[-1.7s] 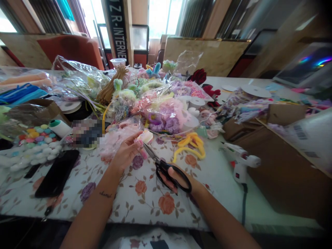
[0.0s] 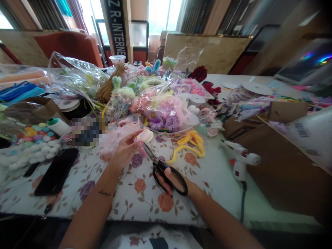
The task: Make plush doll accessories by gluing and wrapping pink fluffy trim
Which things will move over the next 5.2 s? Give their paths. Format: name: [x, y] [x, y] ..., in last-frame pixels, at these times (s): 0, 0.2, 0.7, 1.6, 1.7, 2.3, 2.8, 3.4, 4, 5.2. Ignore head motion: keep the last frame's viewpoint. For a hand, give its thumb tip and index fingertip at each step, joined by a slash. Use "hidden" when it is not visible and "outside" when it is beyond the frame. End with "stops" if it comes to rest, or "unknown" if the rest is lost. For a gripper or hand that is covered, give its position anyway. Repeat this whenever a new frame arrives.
black-handled scissors: [163, 171] [163, 172] [162, 173] [162, 172] [162, 172] [163, 171] [176, 166] [183, 152] [179, 149] [195, 152]
doll face with pink and yellow hair: [146, 136] [146, 136] [147, 137] [147, 139] [147, 139] [148, 139] [138, 134] [141, 135] [145, 138] [158, 149]
left hand: [142, 142]/[143, 130] [142, 142]/[144, 131] [142, 142]/[144, 132] [143, 144]/[145, 132] [143, 144]/[145, 132] [144, 145]/[146, 133] [135, 136]/[133, 132] [137, 136]/[134, 130] [144, 144]/[142, 131] [154, 148]/[158, 144]
right hand: [168, 169]/[164, 184] [167, 170]/[165, 186] [164, 172]/[166, 188] [165, 170]/[165, 186] [165, 170]/[165, 185] [166, 169]/[164, 184] [172, 176]/[179, 174] [183, 157]/[188, 160] [181, 154]/[181, 149] [161, 156]/[162, 145]

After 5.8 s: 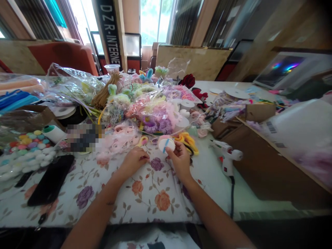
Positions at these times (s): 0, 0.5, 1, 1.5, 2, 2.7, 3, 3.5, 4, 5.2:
doll face with pink and yellow hair: [166, 145] [165, 145] [164, 147] [164, 146] [164, 146] [152, 154] [153, 155] [150, 157] [150, 154] [152, 160]
left hand: [151, 160]/[151, 159] [148, 156]/[149, 156] [147, 158]/[145, 156] [135, 156]/[132, 159] [129, 144]/[131, 143] [154, 157]/[154, 143] [147, 148]/[152, 146] [153, 159]/[155, 146] [147, 149]/[150, 142] [153, 154]/[158, 151]
right hand: [167, 147]/[172, 143] [166, 148]/[170, 144] [165, 149]/[168, 144] [165, 149]/[168, 144] [165, 148]/[169, 145] [156, 161]/[157, 151] [157, 162]/[156, 154] [158, 160]/[154, 153] [150, 157]/[151, 155] [150, 163]/[150, 158]

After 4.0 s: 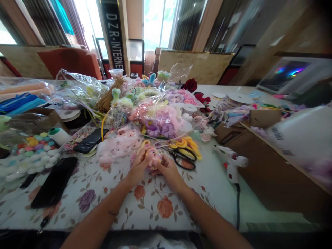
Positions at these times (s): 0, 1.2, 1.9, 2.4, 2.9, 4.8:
doll face with pink and yellow hair: [153, 158] [155, 165] [159, 154] [170, 147] [151, 156] [136, 145]
left hand: [150, 153]/[152, 147] [156, 159]/[161, 156] [154, 159]/[151, 144] [156, 159]/[159, 159] [152, 155]/[151, 146] [131, 137]/[139, 132]
right hand: [153, 162]/[153, 160] [153, 167]/[153, 162] [161, 157]/[163, 153] [172, 151]/[173, 149] [161, 158]/[162, 155] unknown

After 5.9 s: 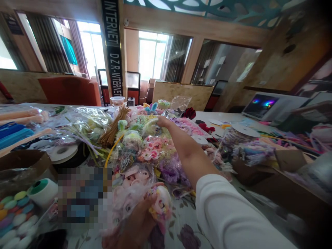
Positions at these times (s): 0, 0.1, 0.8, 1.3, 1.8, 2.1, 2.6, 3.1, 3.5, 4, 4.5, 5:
doll face with pink and yellow hair: [161, 202] [162, 202] [161, 202] [163, 202] [164, 202] [160, 202] [158, 203] [161, 205] [161, 205] [164, 206] stops
pale yellow-green fluffy trim bundle: [151, 125] [151, 123] [153, 123] [155, 124] [156, 129] [156, 129] [156, 129] [156, 129] [156, 129] [156, 129] hidden hidden
clear bag of pink doll faces: [157, 148] [157, 148] [157, 148] [157, 148] [157, 148] [157, 148] [164, 149] [199, 115] [188, 119] [164, 119] [152, 114] [154, 123]
left hand: [156, 194]/[161, 183] [156, 193]/[161, 184] [157, 191]/[161, 181] [158, 191]/[162, 185] [159, 191]/[161, 181] [156, 193]/[157, 182] [153, 193]/[155, 182] [157, 194]/[159, 184] [156, 195]/[159, 183] [161, 197]/[163, 191] [163, 198]/[164, 192] [166, 199]/[166, 191]

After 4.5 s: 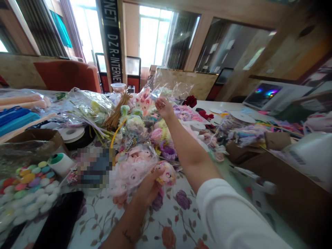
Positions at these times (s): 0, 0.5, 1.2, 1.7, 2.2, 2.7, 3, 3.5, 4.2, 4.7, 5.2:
doll face with pink and yellow hair: [166, 174] [169, 175] [197, 214] [215, 223] [216, 199] [208, 216] [207, 212] [200, 210] [172, 213] [155, 215] hidden
clear bag of pink doll faces: [155, 99] [157, 109] stops
left hand: [165, 168]/[166, 165] [167, 169]/[167, 164] [175, 185]/[173, 174] [178, 187]/[173, 174] [149, 166]/[150, 159] [151, 177]/[154, 169] [154, 190]/[154, 189] [39, 118]/[35, 115] [174, 224]/[190, 198] [132, 207]/[143, 191] [155, 191]/[171, 180]
right hand: [162, 99]/[160, 99] [165, 108]/[166, 105] [180, 191]/[178, 173] [181, 196]/[178, 187] [190, 179]/[186, 178] [180, 194]/[172, 188] [181, 191]/[174, 186] [179, 189]/[173, 184] [177, 203]/[170, 187] [181, 186]/[176, 182] [184, 180]/[181, 173]

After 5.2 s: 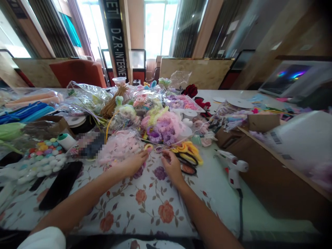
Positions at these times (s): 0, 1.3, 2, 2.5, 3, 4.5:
pink fluffy trim bundle: [145, 123] [145, 123] [145, 123] [153, 118] [150, 123] hidden
left hand: [138, 164]/[152, 157] [175, 127]/[172, 127] [165, 149]/[169, 149] [154, 127]/[159, 119] [164, 143]/[172, 137] unknown
right hand: [162, 156]/[162, 151] [162, 159]/[159, 151] [162, 135]/[166, 124] [159, 146]/[161, 140] [163, 147]/[164, 135] [160, 147]/[161, 137]

